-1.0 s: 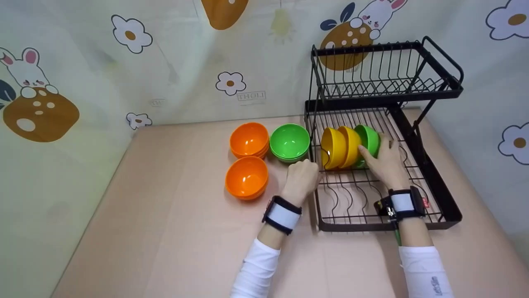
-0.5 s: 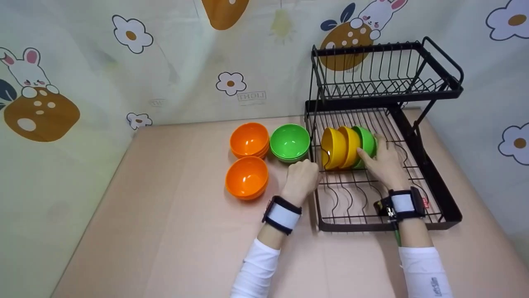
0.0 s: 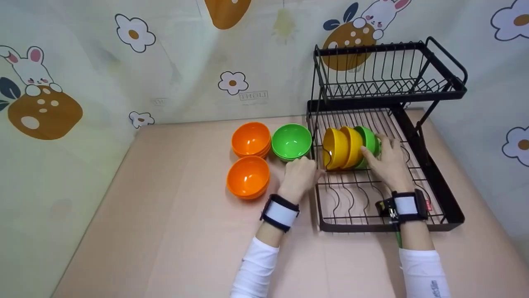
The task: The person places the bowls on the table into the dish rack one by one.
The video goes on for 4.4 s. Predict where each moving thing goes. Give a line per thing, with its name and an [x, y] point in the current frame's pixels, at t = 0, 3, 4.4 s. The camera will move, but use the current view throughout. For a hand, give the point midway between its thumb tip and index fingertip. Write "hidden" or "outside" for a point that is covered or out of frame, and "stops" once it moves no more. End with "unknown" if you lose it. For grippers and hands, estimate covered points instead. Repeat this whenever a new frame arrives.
green plastic bowl: [292, 141] [307, 136] [345, 139]
left hand: [313, 174] [308, 158] [339, 167]
right hand: [366, 142] [368, 139] [361, 132]

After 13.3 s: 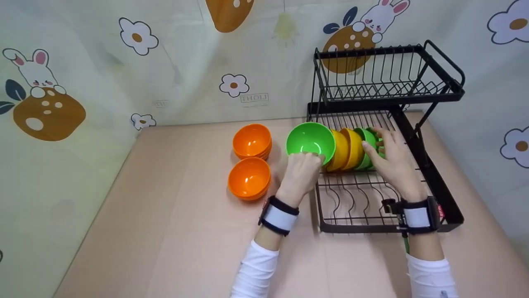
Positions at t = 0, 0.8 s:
green plastic bowl: [311, 144] [337, 147]
left hand: [309, 167] [334, 171]
right hand: [364, 138] [351, 138]

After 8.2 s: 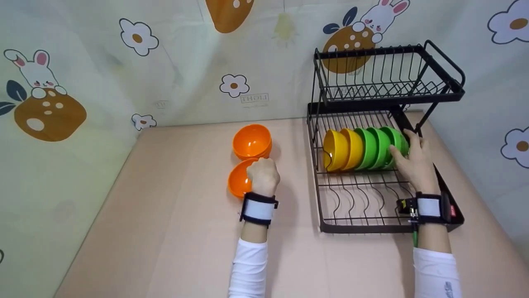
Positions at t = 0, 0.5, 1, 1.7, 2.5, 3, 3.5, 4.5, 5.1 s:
orange plastic bowl: hidden hidden hidden [294, 135] [337, 144] [339, 146] [342, 146] [355, 174] [354, 184]
right hand: [395, 139] [395, 138] [388, 136] [372, 136] [355, 136] [355, 138] [357, 140] [357, 158] [350, 167]

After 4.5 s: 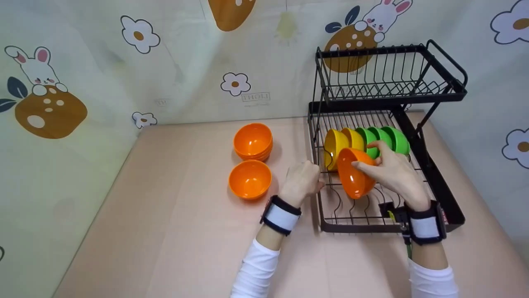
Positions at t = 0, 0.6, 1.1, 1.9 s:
orange plastic bowl: [356, 173] [355, 183] [351, 188] [349, 191]
right hand: [358, 157] [351, 166] [346, 173] [347, 178]

